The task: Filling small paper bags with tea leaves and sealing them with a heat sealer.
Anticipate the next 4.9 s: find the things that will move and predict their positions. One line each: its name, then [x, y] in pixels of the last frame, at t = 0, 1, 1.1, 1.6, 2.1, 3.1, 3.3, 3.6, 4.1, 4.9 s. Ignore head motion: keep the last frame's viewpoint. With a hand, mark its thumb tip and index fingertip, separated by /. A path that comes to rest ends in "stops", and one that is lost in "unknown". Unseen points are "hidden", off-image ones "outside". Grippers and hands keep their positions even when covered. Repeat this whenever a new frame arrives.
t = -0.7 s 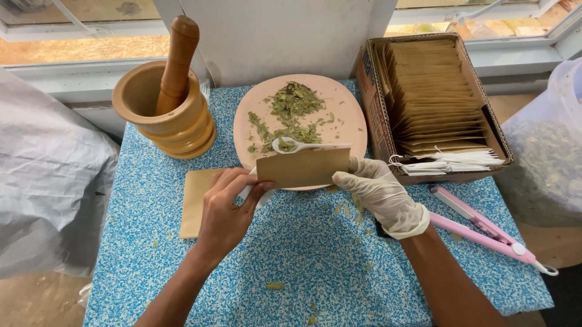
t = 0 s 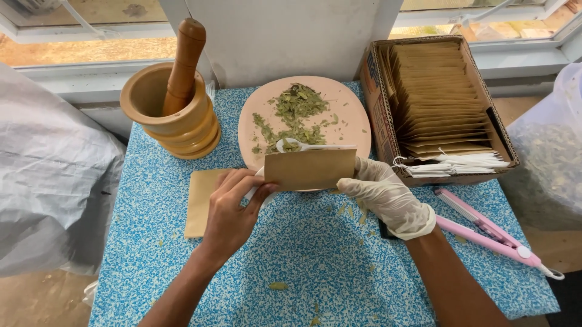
brown paper bag: [310, 169] [312, 176] [312, 176] [311, 177] [309, 177] [309, 177] [309, 177] [311, 175] [314, 172] [304, 188]
white tea bag sachet: [256, 189] [263, 194] [263, 194] [263, 197] [261, 198] [259, 196] [259, 197] [258, 196] [258, 176] [256, 177]
left hand: [275, 185]/[272, 185] [278, 192]/[280, 189] [279, 192]/[282, 189] [281, 196]/[282, 192] [281, 197]/[282, 192] [279, 196]/[271, 193] [278, 197]/[275, 189] [281, 198]/[274, 190] [278, 193]/[269, 182] [261, 179]/[267, 182]
right hand: [338, 186]/[334, 173] [333, 193]/[331, 180] [332, 193]/[329, 180] [328, 194]/[323, 179] [332, 196]/[327, 181] [342, 196]/[326, 173] [343, 195]/[327, 173] [345, 192]/[327, 170] [344, 180]/[332, 165] [339, 199]/[329, 192]

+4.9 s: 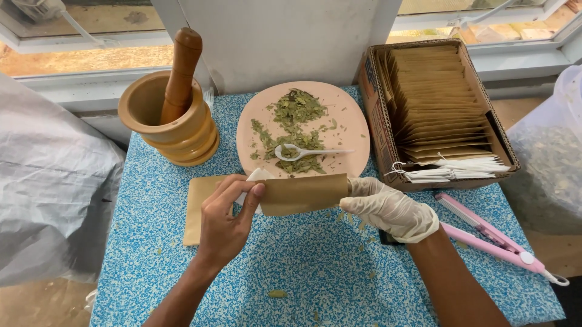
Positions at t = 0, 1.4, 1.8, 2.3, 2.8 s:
brown paper bag: [303, 194] [282, 219] stops
white tea bag sachet: [255, 184] [302, 188] stops
left hand: [260, 186]/[266, 189] [316, 248]/[298, 195] [313, 245]/[300, 201] stops
right hand: [338, 204]/[329, 197] [311, 234]/[287, 216] [307, 241]/[282, 219] [307, 240]/[284, 221] [305, 239]/[279, 217]

